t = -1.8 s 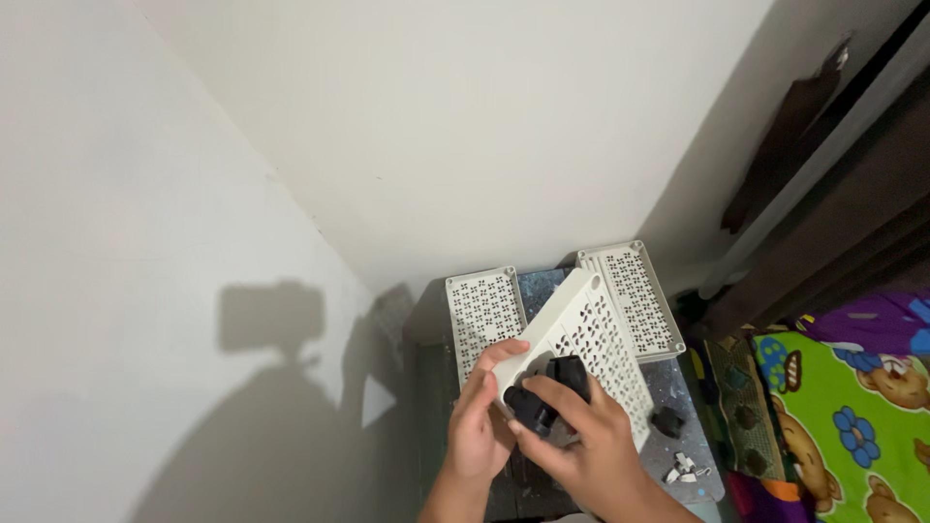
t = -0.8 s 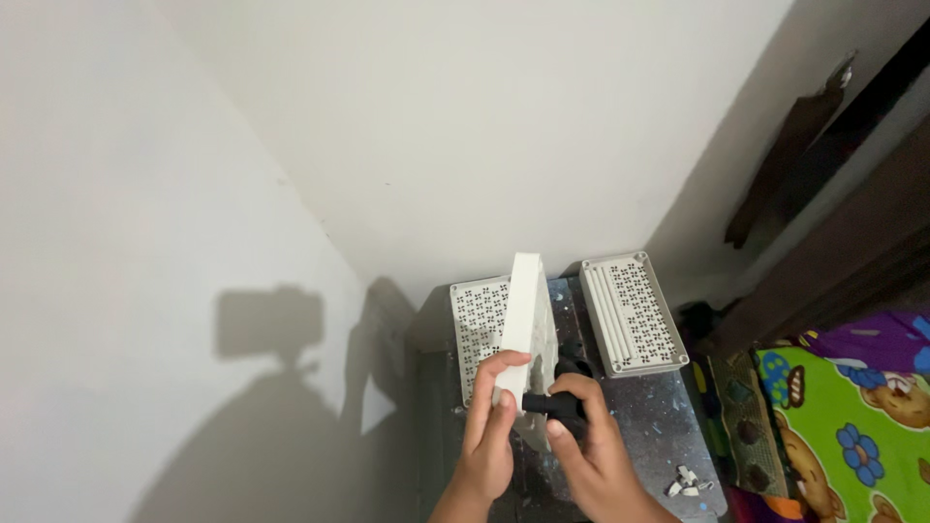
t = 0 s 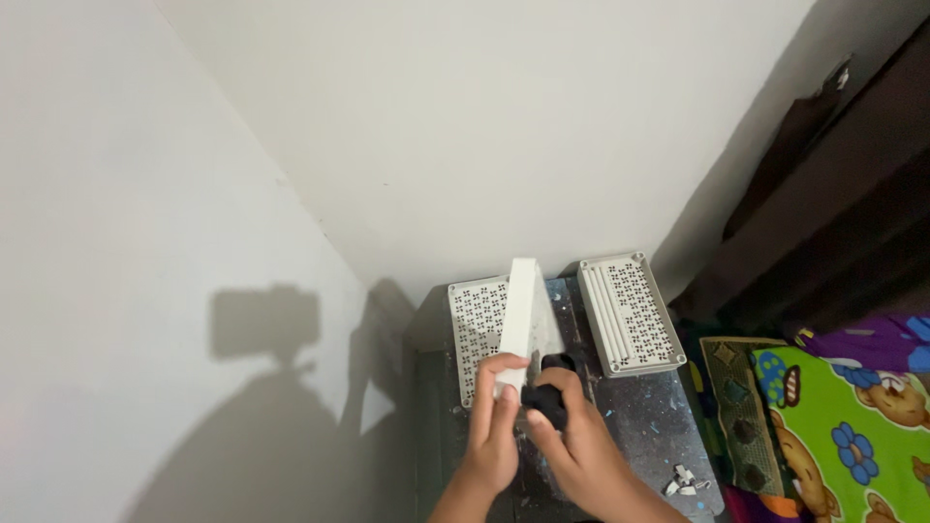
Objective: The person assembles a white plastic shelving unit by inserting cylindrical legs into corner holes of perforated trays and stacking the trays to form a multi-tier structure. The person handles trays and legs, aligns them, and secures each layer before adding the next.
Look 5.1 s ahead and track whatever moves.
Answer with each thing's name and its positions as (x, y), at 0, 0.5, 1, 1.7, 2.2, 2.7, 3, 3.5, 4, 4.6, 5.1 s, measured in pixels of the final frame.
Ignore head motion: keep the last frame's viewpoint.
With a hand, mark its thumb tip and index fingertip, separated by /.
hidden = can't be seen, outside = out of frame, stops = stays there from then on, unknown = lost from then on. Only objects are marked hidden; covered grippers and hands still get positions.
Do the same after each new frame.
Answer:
white perforated tray with caster wheels: (529, 327) (545, 376) (557, 412) (536, 445) (557, 442) (522, 413) (527, 421) (528, 438) (534, 442) (540, 419) (535, 391)
black caster wheel: (545, 404) (605, 364) (620, 347) (563, 395) (556, 387) (574, 382) (557, 383) (545, 376) (549, 372) (589, 364) (537, 328)
black caster wheel: (559, 366) (637, 333) (662, 313) (584, 354) (574, 345) (614, 354) (598, 353) (577, 362) (608, 334) (612, 310) (614, 295)
left hand: (506, 388)/(522, 367) (474, 379)/(490, 365) (472, 406)/(496, 397) (531, 375)/(548, 357) (520, 368)/(543, 362) (486, 364)/(503, 352) (493, 365)/(512, 358) (509, 370)/(528, 362) (507, 367)/(523, 364) (519, 382)/(530, 336) (495, 413)/(497, 380)
right hand: (534, 415)/(538, 386) (584, 371)/(593, 344) (601, 351)/(617, 325) (546, 411)/(558, 377) (540, 403)/(544, 365) (558, 395)/(562, 361) (549, 405)/(554, 368) (536, 398)/(538, 362) (569, 377)/(564, 335) (580, 333)/(555, 351) (595, 309)/(586, 290)

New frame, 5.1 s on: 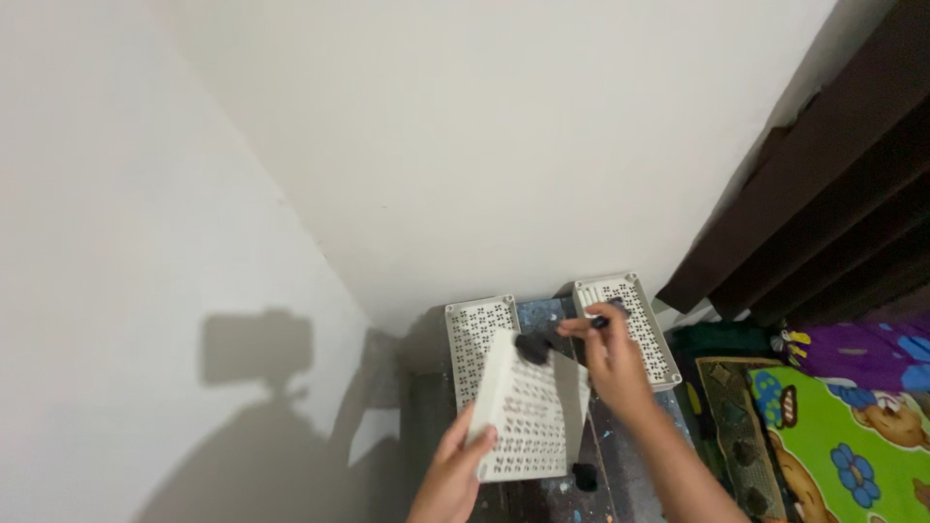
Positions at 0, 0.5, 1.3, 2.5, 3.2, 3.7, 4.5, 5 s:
white perforated tray with caster wheels: (530, 410) (531, 380) (516, 416) (506, 381) (513, 380) (514, 390) (567, 403) (589, 450)
black caster wheel: (532, 347) (510, 313) (493, 358) (499, 327) (511, 327) (519, 332) hidden hidden
black caster wheel: (607, 314) (540, 394) (559, 400) (522, 428) (527, 435) (527, 455) hidden hidden
left hand: (491, 431)/(493, 400) (495, 391)/(497, 368) (480, 420)/(478, 404) (481, 398)/(489, 390) (487, 404)/(499, 394) (491, 412)/(501, 398) (577, 512)/(588, 486) (526, 491)/(513, 465)
right hand: (589, 328)/(580, 309) (531, 415)/(520, 388) (552, 397)/(554, 383) (517, 421)/(518, 423) (522, 437)/(526, 432) (527, 473)/(522, 440) (667, 404)/(637, 406) (635, 477)/(637, 443)

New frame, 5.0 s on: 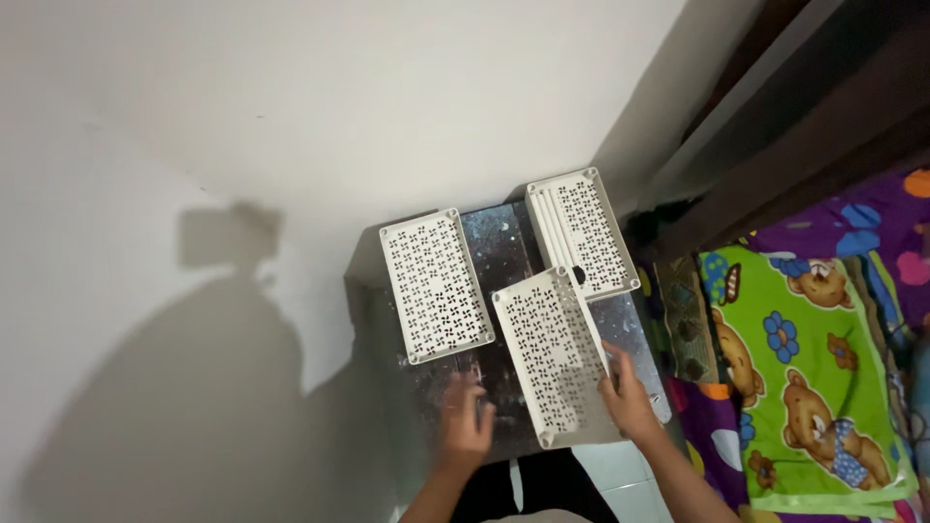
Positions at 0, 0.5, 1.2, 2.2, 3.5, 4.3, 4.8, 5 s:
white perforated tray with caster wheels: (557, 356) (533, 371) (513, 441) (516, 425) (523, 365) (483, 354) stops
white perforated tray without wheels: (436, 285) (436, 285) (436, 285) (436, 285) (436, 285) (436, 298) (428, 298) (399, 303)
black caster wheel: hidden hidden hidden (604, 396) (595, 387) (599, 323) (505, 338) (515, 332)
left hand: (491, 407)/(477, 383) (574, 440)/(546, 377) (535, 419)/(528, 390) (450, 426)/(454, 407) (448, 384)/(436, 376) (417, 365)/(404, 360) (403, 369)/(400, 365) (384, 383)/(386, 381)
right hand: (602, 379)/(606, 346) (583, 386)/(592, 365) (543, 418)/(544, 379) (583, 397)/(596, 386) (583, 385)/(585, 378) (581, 319)/(593, 320) (491, 337)/(496, 333) (502, 329)/(509, 325)

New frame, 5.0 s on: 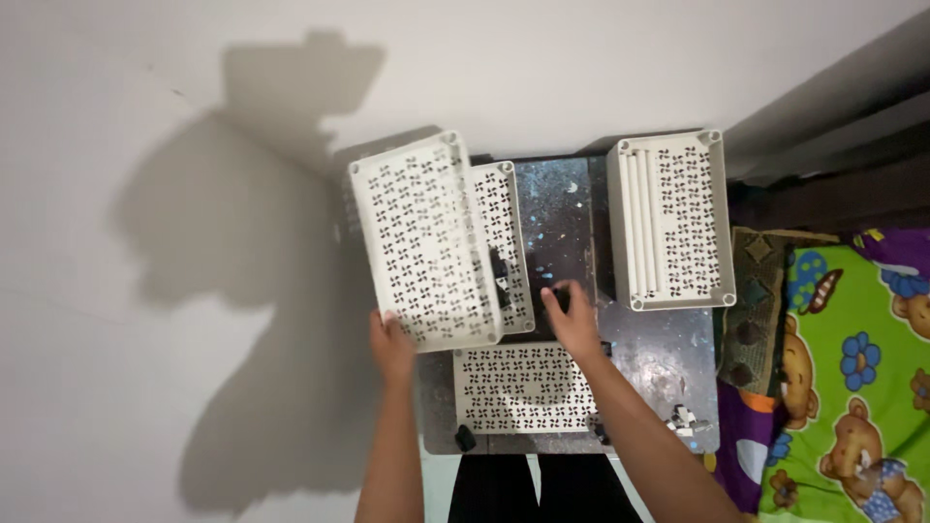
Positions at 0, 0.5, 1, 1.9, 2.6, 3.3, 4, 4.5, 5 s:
white perforated tray without wheels: (427, 243) (409, 263) (406, 267) (428, 268) (439, 270) (398, 272) (389, 280) (405, 285) (488, 353)
black caster wheel: (561, 298) (540, 256) (512, 225) (464, 353) (482, 335) (495, 390) (504, 383) (536, 335) (571, 203)
left hand: (389, 315)/(392, 310) (383, 335)/(386, 330) (393, 343)/(391, 331) (448, 340)/(465, 328) (461, 339)/(482, 333) (435, 331)/(478, 327) (420, 346)/(460, 326) (431, 347)/(486, 350) (407, 345)/(485, 341)
right hand: (546, 290)/(556, 286) (532, 258)/(538, 244) (502, 225)/(508, 216) (452, 356)/(454, 336) (468, 350)/(471, 315) (492, 407)/(491, 374) (492, 404)/(487, 372) (520, 350)/(520, 323) (594, 210)/(553, 203)

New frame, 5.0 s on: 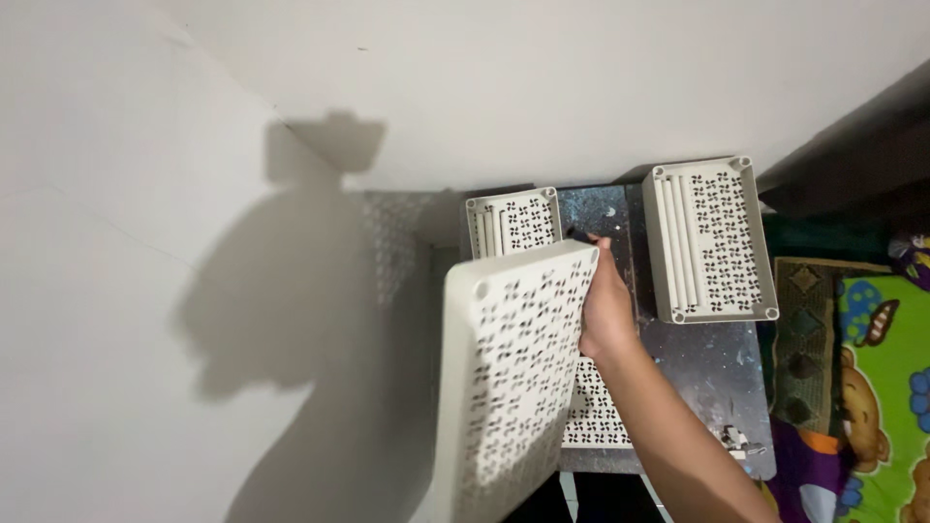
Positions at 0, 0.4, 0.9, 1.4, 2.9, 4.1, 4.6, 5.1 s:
white perforated tray without wheels: (516, 381) (524, 415) (498, 417) (492, 418) (499, 330) (476, 332) (500, 286) (491, 261)
black caster wheel: (583, 237) (532, 277) (554, 346) (536, 338) (511, 438) (527, 426) (555, 432) (628, 380)
left hand: (438, 376)/(512, 371) (398, 332)/(492, 339) (482, 346)/(507, 336) (505, 352)/(517, 363) (461, 367)/(464, 325) (466, 373)/(463, 332) (532, 375)/(522, 336) (503, 368)/(527, 348)
right hand: (604, 241)/(566, 238) (547, 271)/(522, 278) (544, 354)/(552, 319) (524, 343)/(528, 322) (494, 447)/(501, 417) (506, 445)/(509, 411) (556, 442)/(551, 419) (623, 386)/(625, 368)

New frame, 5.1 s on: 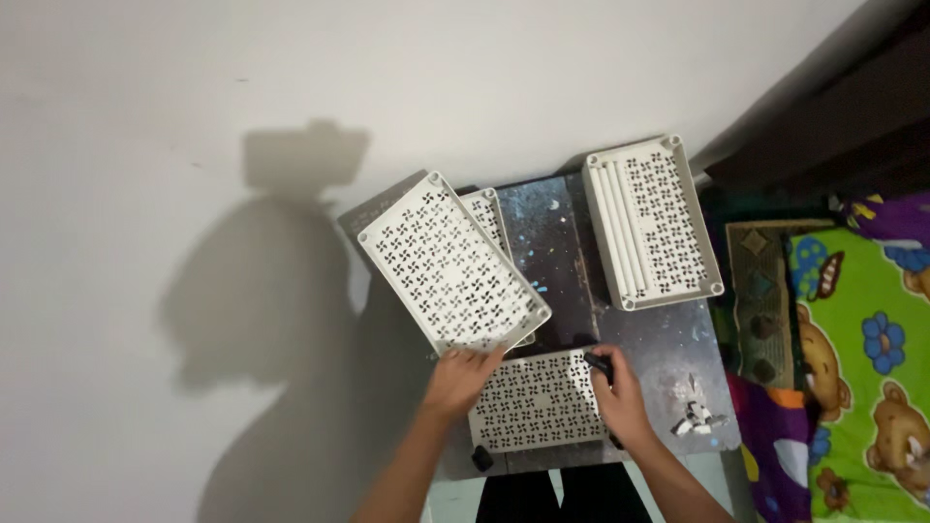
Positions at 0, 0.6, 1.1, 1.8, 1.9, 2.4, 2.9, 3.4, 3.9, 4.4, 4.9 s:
white perforated tray without wheels: (453, 267) (446, 282) (448, 269) (433, 253) stops
black caster wheel: (600, 365) (634, 398) (592, 371) (474, 352) (477, 350) hidden hidden hidden hidden (480, 360) (496, 361)
left hand: (478, 369)/(499, 347) (450, 373)/(470, 362) (449, 363)/(442, 341) (474, 361)/(460, 355) (477, 358)/(463, 354) (481, 360)/(476, 353) (486, 364)/(482, 357) (471, 349)/(470, 350) (478, 354)/(477, 350) (476, 399)/(480, 406) (478, 420)/(495, 416)
right hand: (596, 371)/(595, 353) (632, 402)/(632, 388) (583, 377)/(587, 361) (476, 361)/(477, 338) (481, 363)/(479, 337) (481, 361)/(480, 346) (483, 361)/(477, 342) (488, 365)/(493, 347) (494, 363)/(493, 350) (474, 374)/(490, 340) (523, 357)/(533, 347)

